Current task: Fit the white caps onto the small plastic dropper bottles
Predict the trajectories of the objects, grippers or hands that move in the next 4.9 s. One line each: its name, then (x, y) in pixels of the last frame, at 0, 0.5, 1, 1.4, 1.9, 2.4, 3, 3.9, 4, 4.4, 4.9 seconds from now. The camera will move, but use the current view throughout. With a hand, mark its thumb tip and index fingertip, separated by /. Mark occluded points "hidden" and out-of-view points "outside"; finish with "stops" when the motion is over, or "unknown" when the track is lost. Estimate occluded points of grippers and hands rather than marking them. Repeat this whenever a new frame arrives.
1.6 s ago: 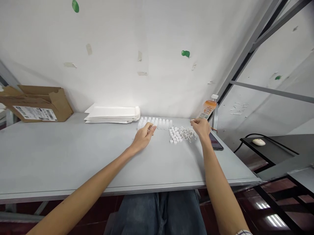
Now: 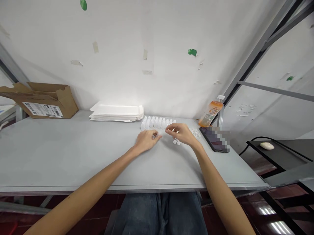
small translucent dropper bottle: (156, 135) (155, 133) (136, 119) (138, 121) (138, 121) hidden hidden hidden hidden hidden hidden
left hand: (162, 135)/(159, 138) (160, 135)/(157, 134) (139, 116)/(139, 120) (140, 118)/(141, 122) (140, 118)/(139, 125) (153, 133)/(148, 141) (152, 134)/(149, 142) stops
right hand: (167, 131)/(167, 132) (160, 133)/(159, 134) (156, 125)/(154, 125) (154, 124)/(153, 123) (156, 126)/(154, 120) (160, 129)/(161, 134) (156, 136)/(157, 140) (157, 136)/(159, 141) stops

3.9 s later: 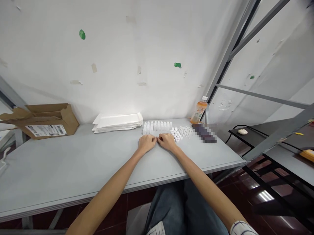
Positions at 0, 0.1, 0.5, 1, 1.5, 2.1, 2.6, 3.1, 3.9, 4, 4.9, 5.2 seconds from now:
small translucent dropper bottle: hidden hidden hidden hidden hidden (150, 136) (151, 137) (153, 136) (158, 138) (159, 137) (160, 133) (160, 134)
left hand: (155, 137)/(153, 144) (155, 137)/(153, 144) (155, 137)/(153, 144) (156, 137)/(153, 144) (156, 137)/(153, 144) (149, 135)/(148, 134) (149, 139)/(150, 136) (152, 140)/(154, 135) (162, 141)/(161, 137) (163, 142)/(161, 138) (159, 135)/(161, 132) (160, 135)/(162, 133)
right hand: (158, 138)/(160, 142) (159, 138)/(160, 142) (159, 138)/(160, 142) (159, 138)/(160, 142) (159, 138)/(161, 142) (159, 138)/(161, 142) (160, 135)/(163, 139) (193, 125)/(192, 126) (189, 129)/(189, 129) unknown

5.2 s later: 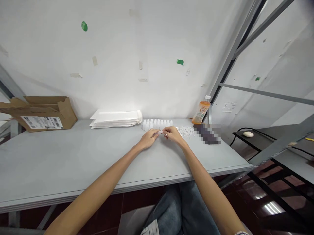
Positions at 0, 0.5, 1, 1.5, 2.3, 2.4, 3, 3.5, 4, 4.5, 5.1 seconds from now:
right hand: (164, 132)/(163, 135) (164, 132)/(162, 134) (163, 133)/(161, 136) (164, 134)/(162, 133) (162, 134)/(161, 134) (162, 134)/(161, 134) (162, 131)/(161, 130) (164, 129)/(164, 126) (162, 131)/(160, 131) (162, 131)/(162, 130) (163, 128)/(162, 128)

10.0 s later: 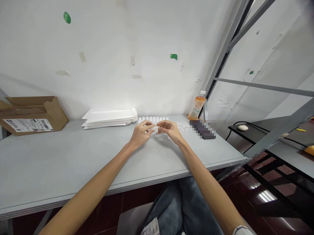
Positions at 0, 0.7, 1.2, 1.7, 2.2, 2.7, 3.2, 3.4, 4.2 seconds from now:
white bottle cap: hidden hidden (169, 138) (169, 136) (162, 126) (162, 128) stops
right hand: (158, 128)/(158, 126) (160, 125)/(160, 124) (172, 132)/(170, 134) (170, 135)/(168, 137) (164, 123)/(163, 126) (165, 125)/(163, 127) (161, 128)/(163, 128) stops

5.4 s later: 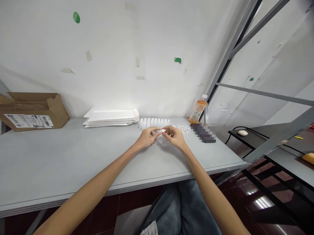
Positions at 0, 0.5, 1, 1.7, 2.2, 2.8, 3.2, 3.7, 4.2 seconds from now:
white bottle cap: (163, 131) (163, 132) (163, 131) (162, 131) (162, 134) (162, 133) (159, 127) (157, 126) (160, 129)
left hand: (162, 133)/(162, 130) (161, 134)/(164, 131) (161, 134)/(164, 130) (163, 133)/(164, 133) (162, 137)/(162, 139) (162, 137)/(163, 137) (160, 131)/(160, 130) (160, 130)/(156, 127) (160, 134)/(160, 129)
right hand: (163, 131)/(162, 131) (162, 132)/(164, 137) (163, 129)/(166, 137) (163, 129)/(166, 136) (162, 131)/(168, 138) (163, 131)/(169, 138) (169, 125)/(168, 134) (161, 133)/(161, 134) (167, 129)/(166, 128)

